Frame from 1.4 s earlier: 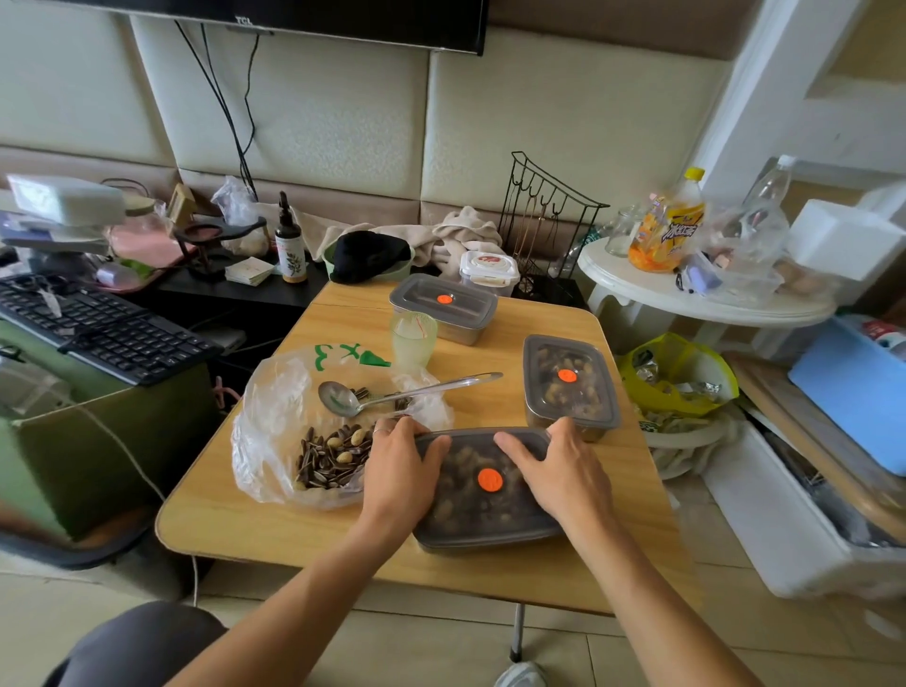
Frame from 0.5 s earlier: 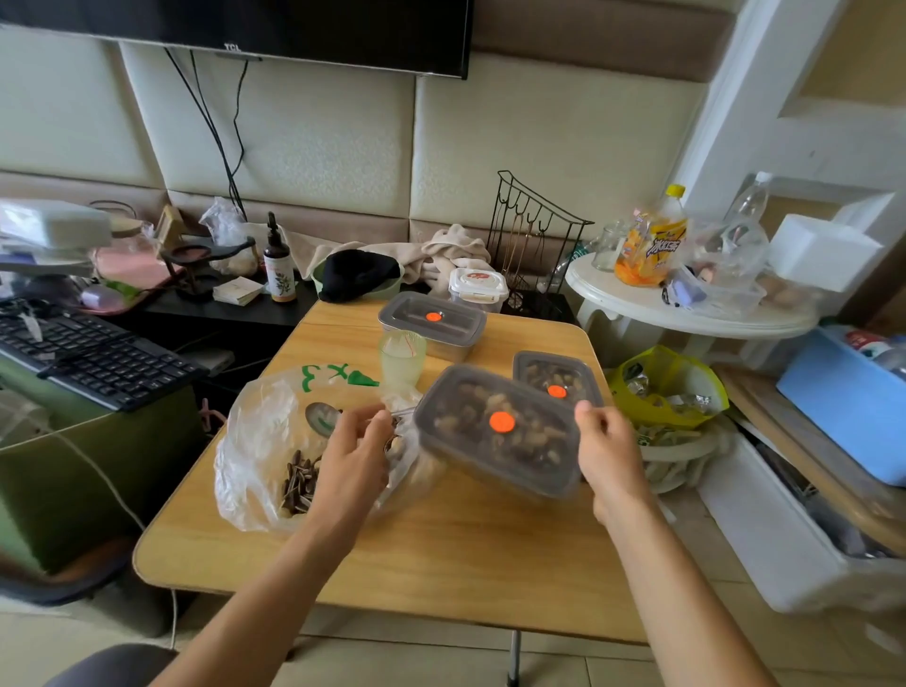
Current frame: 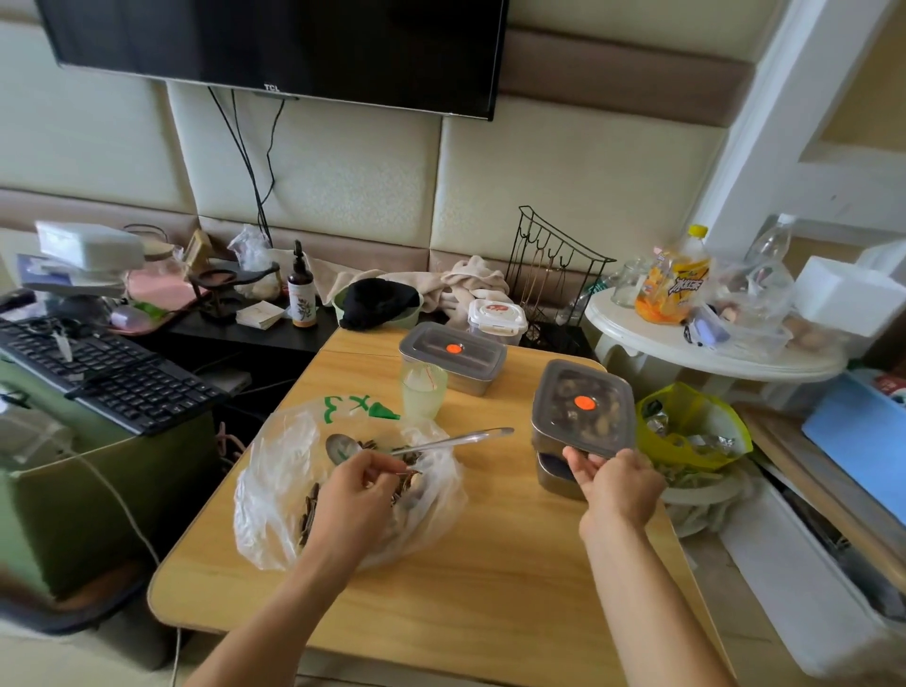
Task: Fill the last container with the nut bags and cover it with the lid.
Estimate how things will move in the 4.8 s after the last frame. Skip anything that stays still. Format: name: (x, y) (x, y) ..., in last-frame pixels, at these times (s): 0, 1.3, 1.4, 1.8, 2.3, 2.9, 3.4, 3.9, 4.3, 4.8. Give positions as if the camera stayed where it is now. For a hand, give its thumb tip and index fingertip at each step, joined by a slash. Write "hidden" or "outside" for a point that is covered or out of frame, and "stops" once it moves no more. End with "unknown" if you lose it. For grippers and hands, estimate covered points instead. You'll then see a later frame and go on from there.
large clear plastic bag of nuts and seeds: (344, 484) (297, 471) stops
small clear zip bag: hidden hidden hidden (409, 383) (410, 369) (385, 435) (364, 449) (360, 447) (361, 445) (366, 456)
left hand: (387, 472)/(405, 470) (350, 443)/(366, 443) (351, 444)/(368, 442) (361, 440)/(377, 438) (360, 429)/(372, 422) (365, 435)/(369, 447) (353, 445)/(356, 449) (361, 435)/(363, 447) (362, 438)/(368, 449) (358, 447)/(363, 453)
right hand: (630, 463)/(609, 452) (413, 392)/(410, 403) (412, 395)/(407, 401) (406, 391)/(415, 389) (427, 364)/(422, 370) (416, 410)/(409, 428) (373, 438)/(368, 441) (360, 447)/(366, 447) (366, 444)/(370, 454) (364, 447)/(365, 456)

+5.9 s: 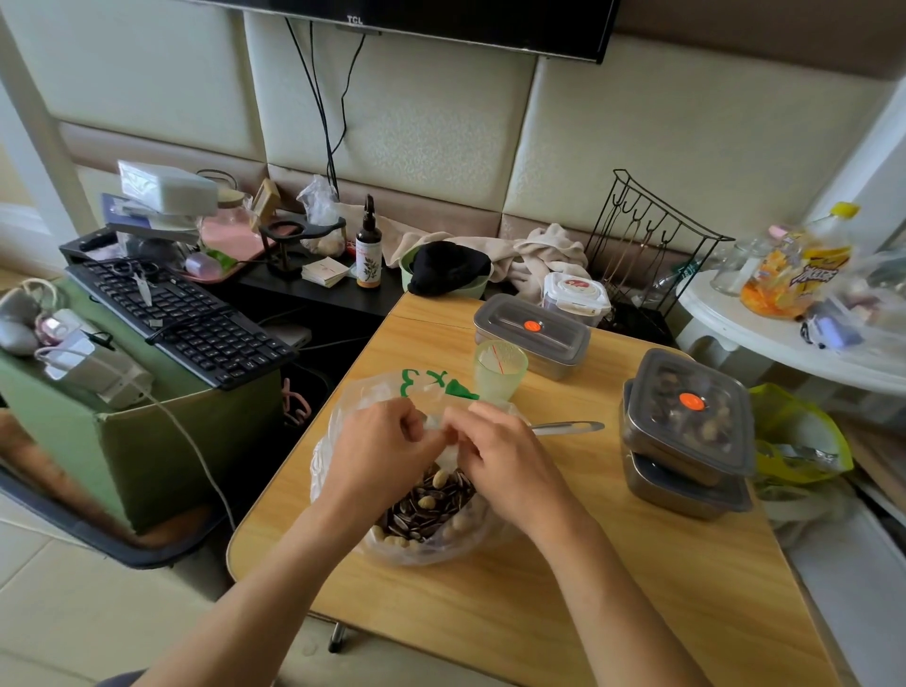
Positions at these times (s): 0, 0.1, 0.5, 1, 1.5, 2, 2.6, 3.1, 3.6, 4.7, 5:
large clear plastic bag of nuts and seeds: (420, 496) (420, 496) (420, 496) (420, 496) (420, 496) (420, 504) (452, 491) (438, 511) (436, 504) (445, 480) (443, 485)
long metal spoon: (546, 428) (546, 428) (546, 428) (546, 428) (546, 428) (481, 432) (495, 454) (513, 450) (501, 451) (539, 432) (544, 417)
small clear zip bag: (442, 439) (445, 437) (452, 451) (459, 451) (410, 426) (362, 425) (378, 391) (357, 408) (368, 525) (413, 441) (414, 440)
left hand: (441, 429)/(413, 443) (446, 438)/(419, 451) (465, 492)/(465, 405) (474, 460)/(469, 430) (420, 423)/(415, 415) (371, 433)/(375, 436) (399, 383)/(404, 400) (382, 406)/(380, 408) (395, 492)/(409, 511) (402, 434)/(405, 439) (412, 445)/(401, 450)
right hand: (463, 438)/(452, 440) (467, 440)/(452, 446) (467, 445)/(451, 444) (445, 434)/(454, 458) (562, 454)/(554, 448) (545, 397)/(533, 412) (517, 402)/(506, 413) (544, 386)/(529, 406) (522, 379)/(512, 405) (607, 379)/(576, 398) (617, 370)/(581, 390)

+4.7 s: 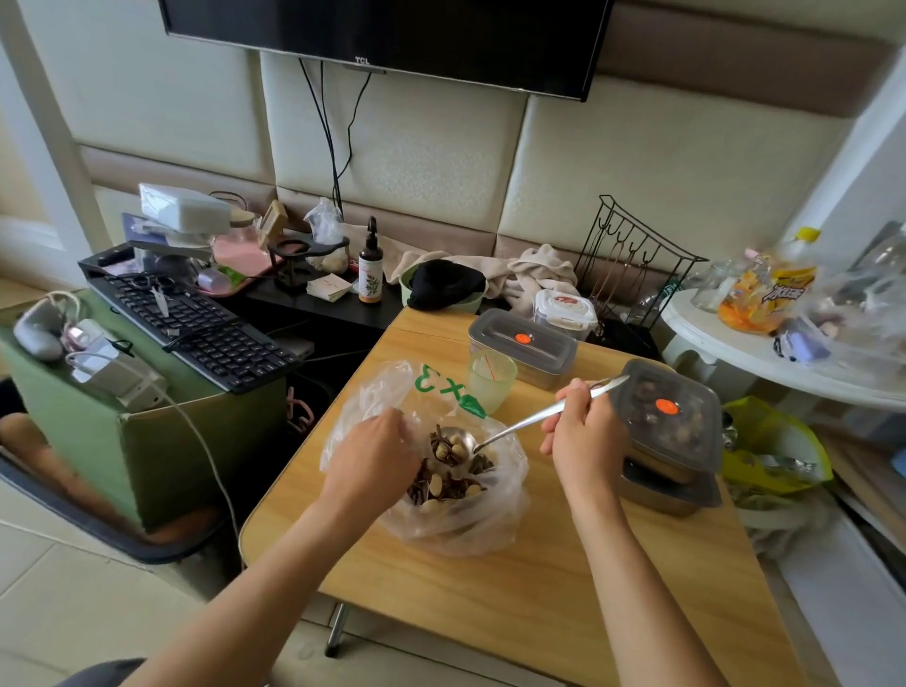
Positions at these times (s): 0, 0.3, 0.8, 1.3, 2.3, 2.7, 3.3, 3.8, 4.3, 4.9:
large clear plastic bag of nuts and seeds: (439, 470) (437, 475) (437, 475) (437, 475) (437, 475) (437, 475) (422, 471) (416, 473) (431, 473) (428, 497)
long metal spoon: (521, 424) (525, 411) (491, 386) (479, 378) (488, 380) (486, 386) (491, 429) (476, 437) (512, 427) (543, 419)
small clear zip bag: (411, 439) (412, 439) (430, 433) (431, 419) (435, 421) (434, 426) (367, 527) (392, 537) (400, 520) (418, 434)
left hand: (401, 433)/(404, 438) (410, 444)/(399, 449) (456, 440)/(423, 442) (461, 422)/(433, 422) (468, 426)/(441, 415) (463, 425)/(439, 409) (415, 482)/(407, 488) (428, 489)/(419, 499) (439, 473)/(432, 482) (446, 440)/(421, 421)
right hand: (585, 383)/(559, 400) (594, 374)/(563, 392) (527, 351)/(514, 370) (509, 365)/(504, 369) (521, 372)/(514, 373) (524, 374)/(511, 372) (511, 388)/(504, 404) (495, 391)/(486, 403) (554, 375)/(536, 401) (615, 379)/(582, 398)

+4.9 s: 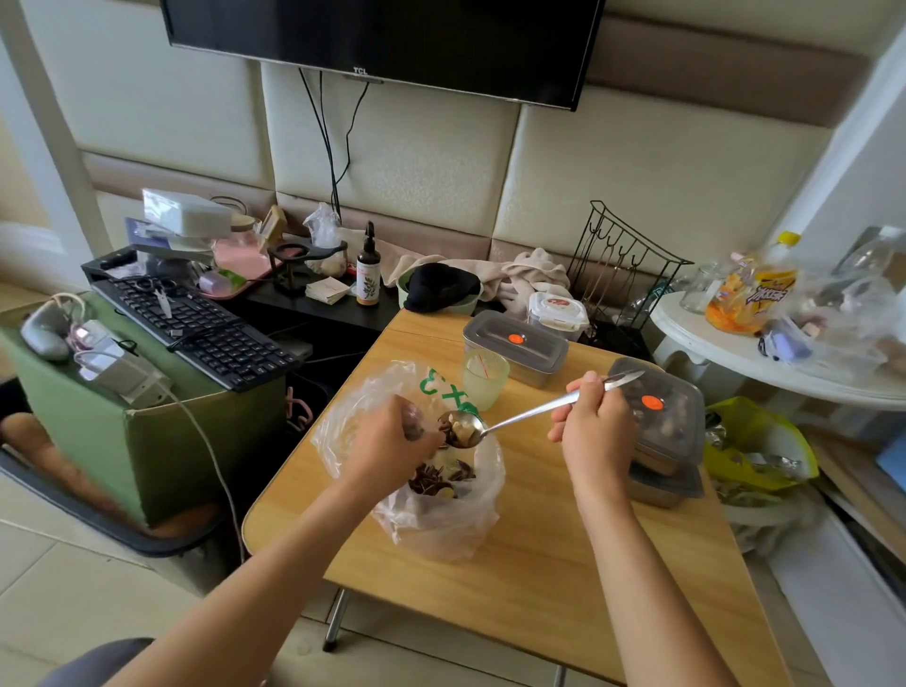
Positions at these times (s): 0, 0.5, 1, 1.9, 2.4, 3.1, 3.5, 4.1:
long metal spoon: (532, 412) (484, 383) (486, 378) (509, 440) (510, 433) (491, 457) (549, 461) (549, 461)
small clear zip bag: (413, 428) (429, 422) (429, 411) (416, 444) (422, 448) (418, 440) (421, 446) (429, 447)
left hand: (440, 434)/(417, 416) (456, 425)/(423, 396) (451, 410)/(417, 370) (413, 440)/(401, 386) (413, 443)/(402, 411) (431, 433)/(412, 385) (438, 459)/(418, 389) (443, 471)/(419, 389)
right hand: (600, 374)/(569, 393) (526, 369)/(507, 372) (529, 378)/(512, 375) (573, 415)/(548, 428) (567, 404)/(545, 423) (512, 452)/(505, 483) (436, 451)/(430, 451) (459, 424)/(457, 432)

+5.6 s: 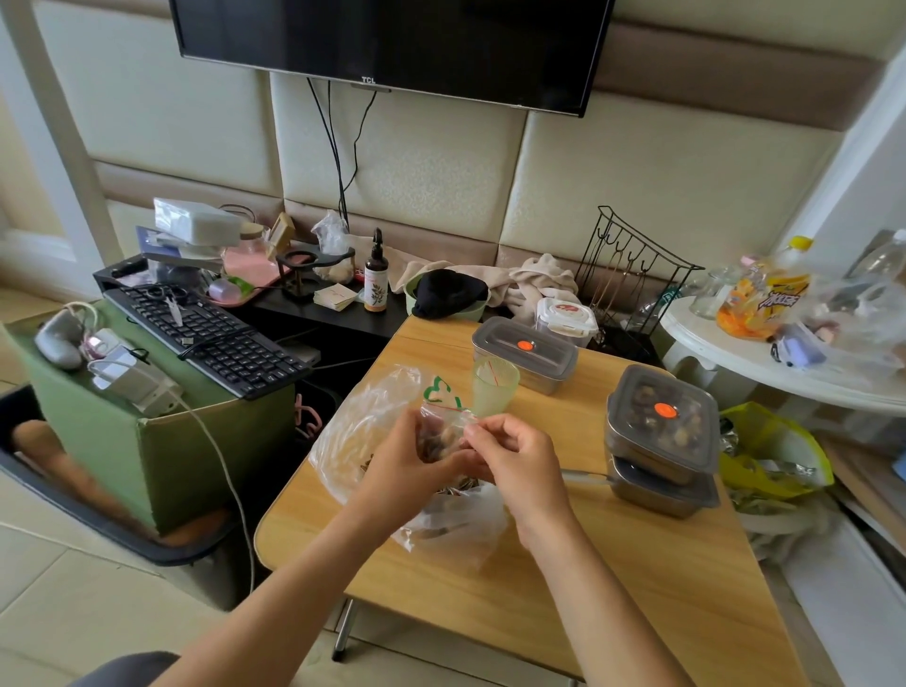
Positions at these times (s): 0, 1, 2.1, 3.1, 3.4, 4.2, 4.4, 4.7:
large clear plastic bag of nuts and seeds: (432, 503) (420, 481) (443, 490) (429, 501) stops
long metal spoon: (572, 475) (506, 462) (493, 444) (487, 408) (487, 406) (534, 403) (539, 423) (503, 456)
small clear zip bag: (446, 442) (383, 427) (399, 431) (432, 437) (429, 435) (434, 445) stops
left hand: (479, 455)/(446, 437) (397, 427)/(400, 412) (415, 418)/(409, 424) (454, 444)/(426, 450) (453, 440)/(431, 440) (435, 441)/(426, 406) (424, 445)/(426, 418) (444, 451)/(431, 415)
right hand: (467, 428)/(463, 436) (548, 451)/(535, 453) (526, 415)/(508, 429) (519, 399)/(501, 398) (520, 407)/(503, 397) (576, 391)/(551, 395) (589, 408)/(565, 416) (535, 451)/(517, 465)

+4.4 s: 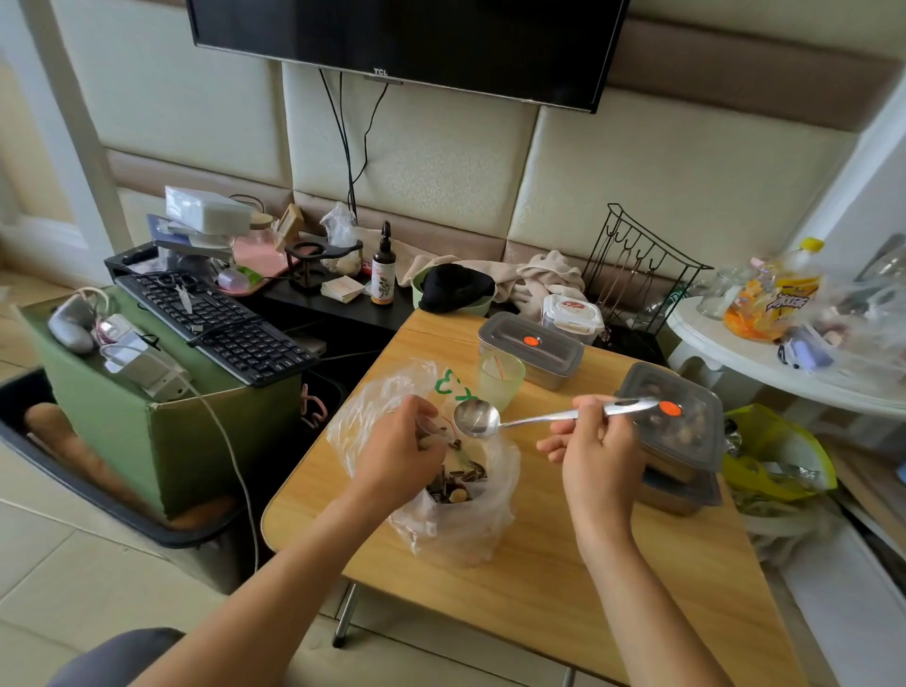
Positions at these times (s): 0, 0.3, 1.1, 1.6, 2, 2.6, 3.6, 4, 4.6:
long metal spoon: (545, 416) (507, 448) (494, 463) stops
small clear zip bag: (432, 436) (433, 435) (444, 462) (450, 454) (450, 445) (456, 442) (455, 441) (461, 439) (462, 448)
left hand: (429, 436)/(432, 409) (449, 442)/(437, 406) (465, 437)/(446, 446) (473, 440)/(475, 431) (461, 413)/(469, 420) (468, 410)/(475, 415) (465, 408)/(473, 417) (455, 402)/(456, 410) (461, 412)/(467, 423)
right hand: (594, 403)/(570, 410) (539, 444)/(521, 458) (457, 446)/(455, 446) (475, 425)/(473, 434) (480, 421)/(473, 420) (487, 414)/(485, 421) (479, 408)/(470, 417) (488, 407)/(489, 418) (474, 421)/(476, 428)

